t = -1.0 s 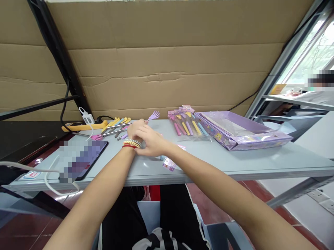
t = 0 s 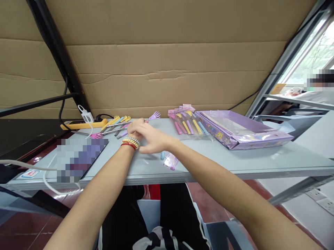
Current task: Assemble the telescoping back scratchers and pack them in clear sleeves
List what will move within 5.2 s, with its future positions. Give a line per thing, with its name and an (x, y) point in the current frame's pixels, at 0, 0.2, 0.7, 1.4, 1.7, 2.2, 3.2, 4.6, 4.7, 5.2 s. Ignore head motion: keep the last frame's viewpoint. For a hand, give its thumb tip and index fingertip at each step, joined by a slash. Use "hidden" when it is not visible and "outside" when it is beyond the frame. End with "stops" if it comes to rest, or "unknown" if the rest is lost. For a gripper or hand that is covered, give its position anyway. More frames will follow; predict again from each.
purple telescoping back scratcher: (147, 120) (148, 118) (173, 122) (186, 118) (180, 121) (177, 124) (182, 123) (166, 123) (164, 123) (155, 123)
left hand: (150, 126)/(149, 127) (148, 118)/(148, 124) (162, 127)/(162, 129) (138, 128)/(135, 131) (144, 133)/(140, 133) (131, 132)/(130, 131) (157, 132)/(159, 136) (163, 125)/(164, 125) (161, 124)/(162, 124) (153, 125)/(154, 126)
right hand: (141, 147)/(132, 136) (162, 127)/(163, 127) (173, 114)/(169, 121) (186, 109)/(187, 117) (177, 118)/(180, 121) (175, 127)/(175, 124) (178, 114)/(182, 122) (170, 124)/(174, 126) (169, 127)/(171, 126) (169, 134)/(168, 134)

